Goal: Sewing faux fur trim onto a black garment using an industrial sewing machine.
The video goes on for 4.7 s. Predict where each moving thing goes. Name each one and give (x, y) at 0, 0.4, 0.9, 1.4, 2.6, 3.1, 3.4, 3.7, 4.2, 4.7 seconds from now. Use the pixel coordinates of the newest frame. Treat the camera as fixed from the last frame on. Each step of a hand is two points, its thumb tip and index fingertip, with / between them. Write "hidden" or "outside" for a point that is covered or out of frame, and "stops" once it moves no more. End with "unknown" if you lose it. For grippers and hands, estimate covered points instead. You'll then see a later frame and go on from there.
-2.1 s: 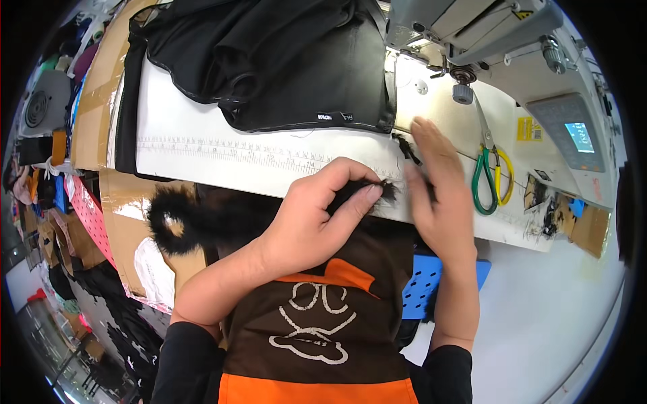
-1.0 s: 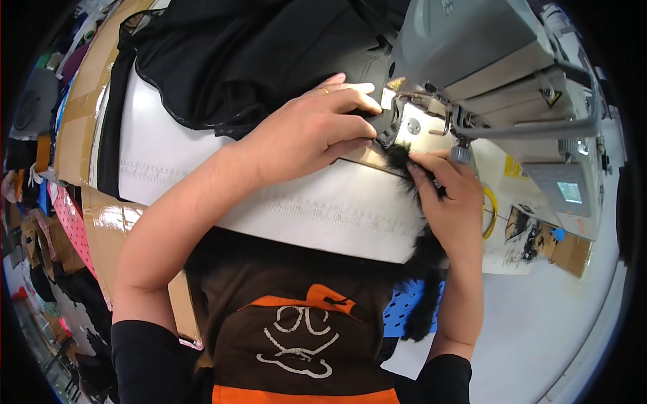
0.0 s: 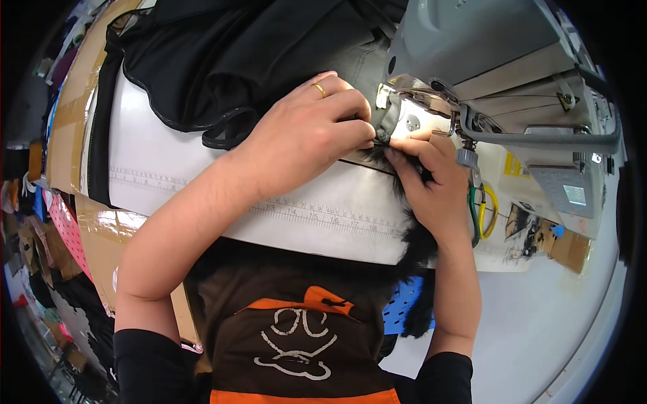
black garment: (258, 61) (259, 60) (257, 62) (265, 60) (260, 57) (256, 46) (256, 39) (256, 37) stops
black faux fur trim strip: (412, 258) (410, 258) (413, 255) (411, 254) (410, 254) (407, 247) (407, 242) (407, 242) stops
left hand: (357, 140)/(362, 133) (352, 142)/(356, 134) (351, 149)/(355, 138) (351, 148)/(364, 136) (350, 144)/(365, 131) (344, 131)/(355, 119) (343, 124)/(354, 112) (345, 119)/(355, 111) (344, 110)/(355, 104) (336, 120)/(350, 112)
right hand: (392, 155)/(396, 145) (390, 152)/(395, 144) (395, 152)/(390, 136) (391, 149)/(389, 135) (388, 149)/(387, 138) (390, 136)/(392, 127) (390, 133)/(394, 125) (391, 138)/(395, 128) (395, 143)/(395, 131) (398, 142)/(392, 126)

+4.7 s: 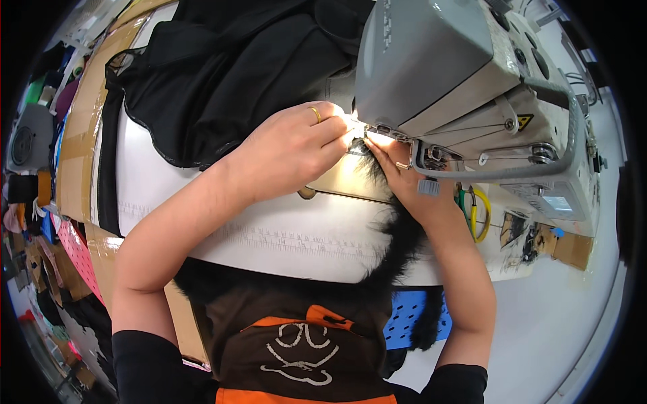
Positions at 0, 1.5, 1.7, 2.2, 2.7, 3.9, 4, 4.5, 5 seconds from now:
black faux fur trim strip: (396, 258) (394, 259) (392, 257) (390, 283) (385, 283) (328, 261) (299, 251) (305, 267) (305, 267)
left hand: (322, 153)/(334, 145) (325, 149)/(333, 141) (336, 142)/(336, 134) (334, 183)/(341, 174) (333, 181)/(338, 172) (342, 181)/(339, 173) (339, 181)/(337, 171) (329, 190)/(337, 178) (320, 190)/(335, 176)
right hand: (388, 164)/(382, 150) (387, 152)/(391, 142) (382, 147)/(385, 132) (376, 209)/(388, 191) (386, 220)/(395, 211) (330, 232)/(339, 219) (301, 224)/(312, 212) (344, 232)/(351, 208) (365, 190)/(358, 177)

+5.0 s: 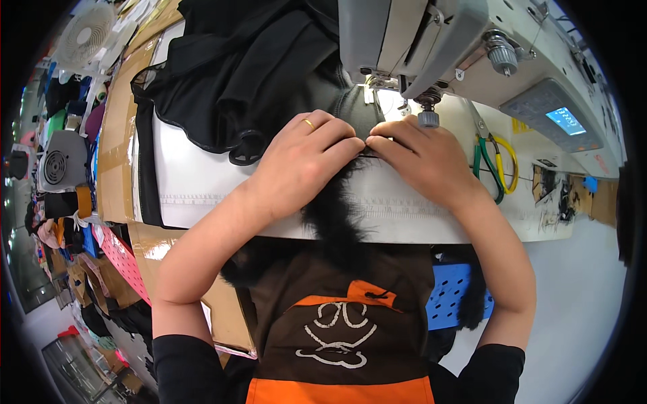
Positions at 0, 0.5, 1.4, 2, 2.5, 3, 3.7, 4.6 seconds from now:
black faux fur trim strip: (337, 232) (330, 218) (332, 213) (338, 212) (329, 212) (323, 215) (341, 240) (352, 222)
left hand: (343, 157)/(354, 142) (342, 145)/(364, 124) (338, 119)/(345, 113) (349, 117)/(349, 113) (343, 129)/(350, 119) (367, 125)/(384, 110) (363, 211)/(366, 203) (372, 143)/(382, 137)
right hand: (387, 154)/(377, 141) (404, 144)/(384, 129) (417, 123)/(396, 99) (415, 117)/(398, 105) (395, 99)/(390, 94) (396, 119)/(395, 119) (409, 150)/(399, 145) (499, 184)/(512, 146)

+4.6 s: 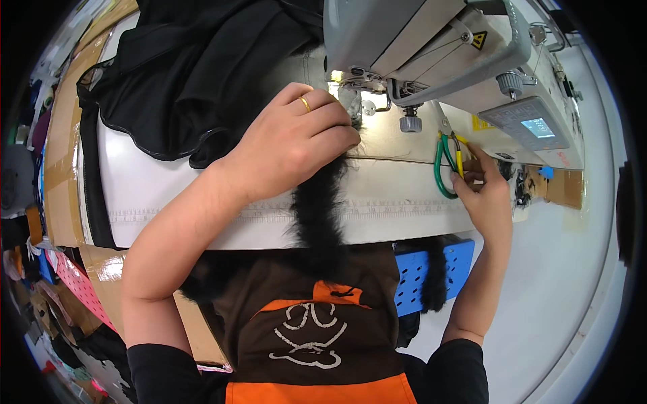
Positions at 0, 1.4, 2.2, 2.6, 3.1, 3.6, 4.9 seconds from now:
black faux fur trim strip: (320, 227) (329, 213) stops
left hand: (337, 143)/(349, 137) (332, 108)/(325, 101) (332, 110)/(328, 96) (332, 107)/(328, 95) (339, 109)/(333, 97) (335, 107)/(329, 98) (329, 123)/(340, 110)
right hand: (459, 178)/(472, 142) (403, 142)/(402, 114) (372, 110)/(377, 98) (372, 111)/(375, 96) (377, 109)/(378, 96) (370, 105)/(371, 91) (370, 125)/(370, 115)

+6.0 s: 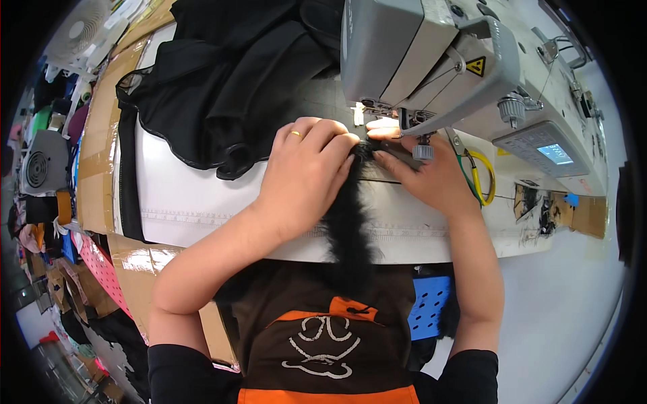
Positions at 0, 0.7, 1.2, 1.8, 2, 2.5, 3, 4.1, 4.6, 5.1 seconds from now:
black faux fur trim strip: (349, 240) (319, 235) (319, 238) (316, 230) (316, 231) (317, 232) (317, 232) (316, 236) (314, 241) (301, 239)
left hand: (346, 160)/(351, 143) (329, 167)/(344, 150) (320, 176)/(331, 159) (321, 152)/(332, 140) (324, 151)/(331, 141) (324, 155)/(329, 142) (325, 151)/(328, 141) (331, 138)/(336, 133) (322, 146)/(336, 134) (317, 154)/(335, 141)
right hand: (386, 158)/(386, 140) (380, 163)/(373, 152) (383, 166)/(362, 150) (397, 153)/(375, 133) (390, 155)/(368, 134) (377, 159)/(381, 152) (377, 158)/(388, 160) (379, 142)/(382, 130) (378, 151)/(372, 139) (394, 153)/(379, 146)

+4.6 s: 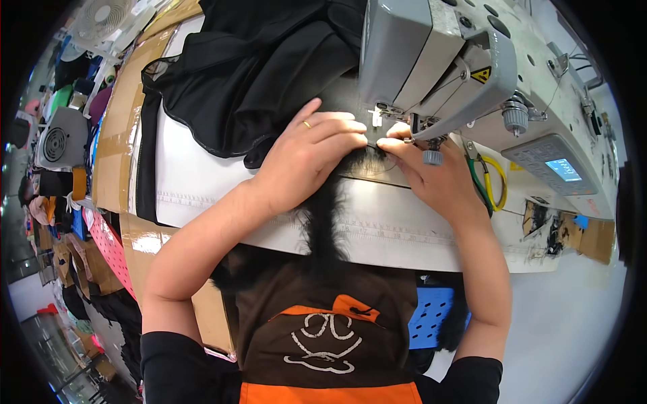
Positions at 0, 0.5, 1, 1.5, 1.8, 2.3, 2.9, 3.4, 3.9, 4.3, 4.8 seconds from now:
black garment: (265, 79) (264, 74) (263, 71) (266, 72) (265, 70) (266, 68) (265, 67) (257, 66) (257, 66) (260, 67) (266, 67)
black faux fur trim strip: (323, 237) (312, 233) (309, 230) (310, 228) (311, 228) (314, 228) (312, 227) (314, 232) (288, 231) (283, 229) (290, 223)
left hand: (340, 145)/(354, 134) (335, 152)/(352, 141) (341, 140)/(357, 130) (344, 137)/(362, 126) (343, 138)/(360, 128) (342, 138)/(349, 133) (342, 135)/(351, 128) (343, 130)/(349, 115) (325, 135)/(339, 126) (327, 136)/(342, 128) (343, 132)/(359, 124)
right hand: (394, 155)/(389, 142) (410, 158)/(396, 150) (418, 161)/(426, 161) (427, 157)/(424, 150) (422, 157)/(425, 154) (427, 157)/(421, 145) (421, 153)/(422, 145) (400, 147)/(413, 147) (413, 156)/(417, 152) (401, 150)/(408, 139) (443, 156)/(446, 149)

